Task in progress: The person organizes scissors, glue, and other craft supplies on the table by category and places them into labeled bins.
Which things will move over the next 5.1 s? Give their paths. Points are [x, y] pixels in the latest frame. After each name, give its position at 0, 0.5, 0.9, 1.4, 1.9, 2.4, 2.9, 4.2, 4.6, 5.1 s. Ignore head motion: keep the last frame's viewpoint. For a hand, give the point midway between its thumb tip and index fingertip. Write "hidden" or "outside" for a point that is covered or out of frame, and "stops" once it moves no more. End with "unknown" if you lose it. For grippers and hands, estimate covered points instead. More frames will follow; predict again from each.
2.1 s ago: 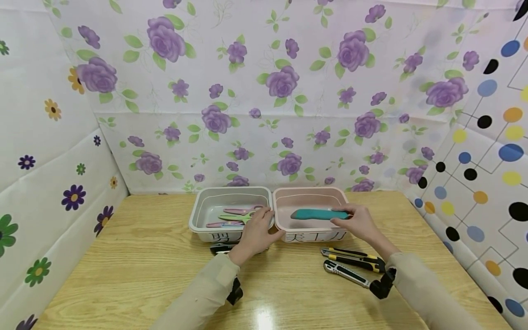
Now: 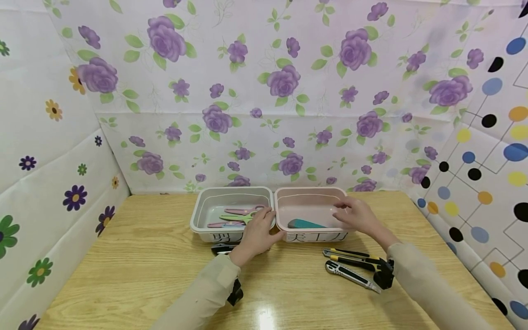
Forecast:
yellow and black utility knife: [356, 258] [356, 258] [356, 258] [356, 258] [356, 258] [356, 258] [357, 259] [363, 251] [363, 249] [360, 243]
right hand: [328, 209] [340, 212] [354, 218] [364, 235] [366, 250] [368, 257] [365, 261] [370, 250] [370, 247] [367, 241]

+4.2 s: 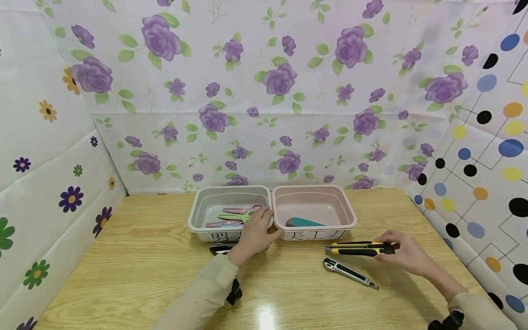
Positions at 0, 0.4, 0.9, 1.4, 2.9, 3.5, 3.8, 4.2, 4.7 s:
yellow and black utility knife: [361, 248] [360, 246] [357, 240] [351, 226] [328, 207] [318, 209] [315, 209] [313, 209] [309, 211]
right hand: [367, 247] [368, 245] [364, 238] [357, 225] [333, 207] [322, 208] [318, 207] stops

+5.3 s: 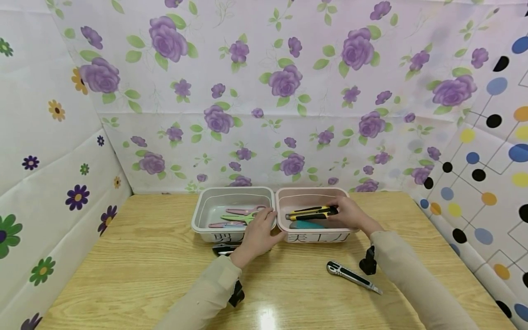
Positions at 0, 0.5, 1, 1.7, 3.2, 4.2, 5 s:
right hand: [321, 211] [321, 211] [320, 206] [325, 204] [352, 265] [347, 276] [344, 270]

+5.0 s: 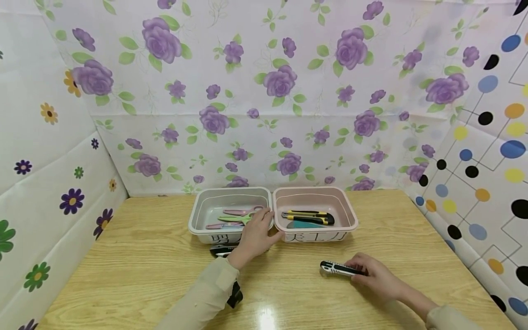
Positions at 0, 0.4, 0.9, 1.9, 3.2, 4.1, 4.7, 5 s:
small silver and black utility knife: [346, 270] [345, 262] [342, 242] [336, 214] [315, 215] [311, 215] [310, 216] [309, 222]
right hand: [341, 269] [341, 259] [337, 241] [332, 215] [314, 213] [310, 214] stops

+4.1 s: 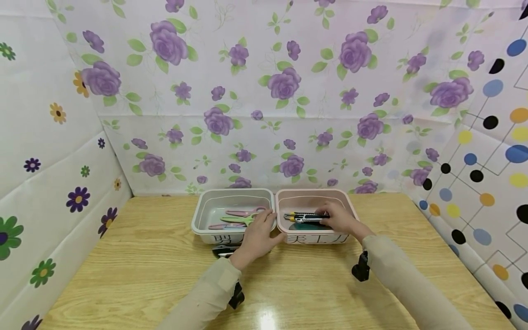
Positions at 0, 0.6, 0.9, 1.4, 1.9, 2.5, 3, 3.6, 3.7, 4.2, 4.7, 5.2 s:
large black and silver utility knife: [234, 252] [234, 252] [234, 252] [234, 252] [234, 252] [234, 252] [234, 252] [234, 252] [234, 252] [252, 256] [270, 262] [290, 264]
right hand: [312, 216] [311, 216] [311, 215] [312, 211] [308, 219] [292, 246] [277, 254] [268, 251] [266, 249] [269, 254] [289, 261] [310, 261]

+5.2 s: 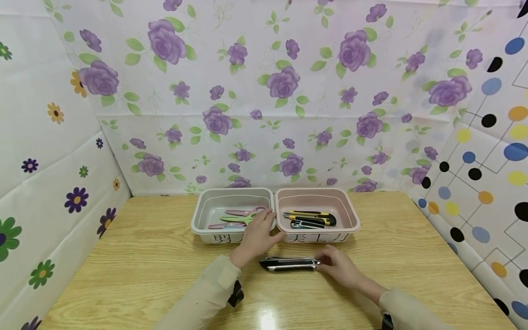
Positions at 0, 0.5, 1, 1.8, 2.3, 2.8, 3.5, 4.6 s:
large black and silver utility knife: [290, 263] [292, 263] [291, 264] [297, 267] [305, 265] [317, 248] [326, 223] hidden
right hand: [310, 260] [306, 259] [294, 263] [299, 266] [306, 263] [317, 247] [330, 223] unknown

